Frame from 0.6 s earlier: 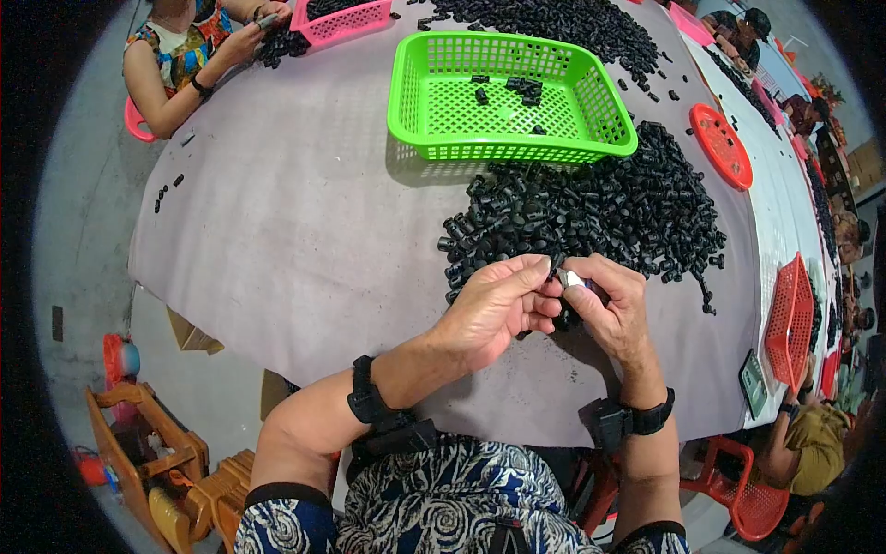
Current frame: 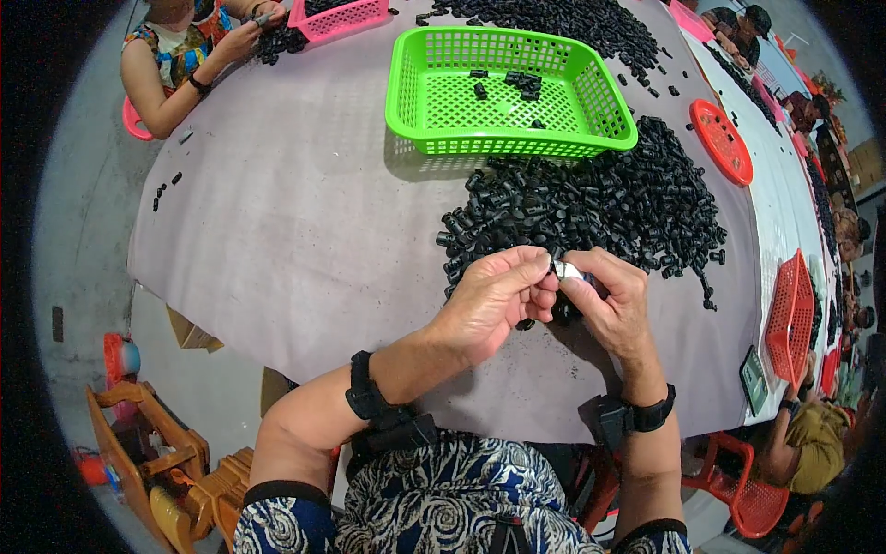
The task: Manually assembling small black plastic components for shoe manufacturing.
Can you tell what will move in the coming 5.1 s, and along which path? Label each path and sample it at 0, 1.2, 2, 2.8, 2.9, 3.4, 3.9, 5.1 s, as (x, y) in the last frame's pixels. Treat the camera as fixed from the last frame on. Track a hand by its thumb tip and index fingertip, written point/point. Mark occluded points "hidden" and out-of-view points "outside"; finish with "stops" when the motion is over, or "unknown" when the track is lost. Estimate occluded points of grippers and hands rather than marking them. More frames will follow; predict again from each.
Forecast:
small trimming knife with white tape: (573, 273) (573, 275) (590, 265) (581, 268) (592, 261) (574, 279) (604, 248) (595, 267)
right hand: (566, 278)/(568, 263) (566, 279)/(568, 267) (585, 269)/(585, 261) (574, 275)/(576, 265) (583, 268)/(585, 261) (567, 284)/(569, 272) (600, 254)/(598, 251) (566, 274)/(565, 263)

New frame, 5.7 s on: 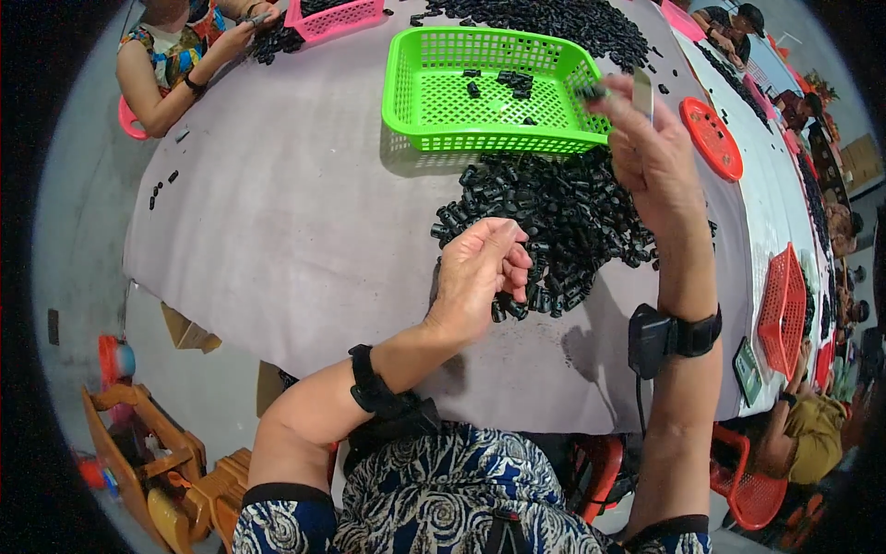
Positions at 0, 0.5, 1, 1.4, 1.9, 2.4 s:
small trimming knife with white tape: (642, 100) (571, 282) (575, 272) (588, 233) (582, 252) (581, 255)
small black plastic piece: (591, 93) (477, 106) stops
left hand: (510, 225)/(523, 240) (513, 228)/(527, 241) (518, 230)/(531, 241) (538, 248)/(548, 239) stops
right hand: (612, 118)/(606, 123) (564, 291)/(574, 285) (566, 287)/(573, 284) (563, 252)/(566, 252) (547, 261)/(554, 257) (545, 265)/(547, 252)

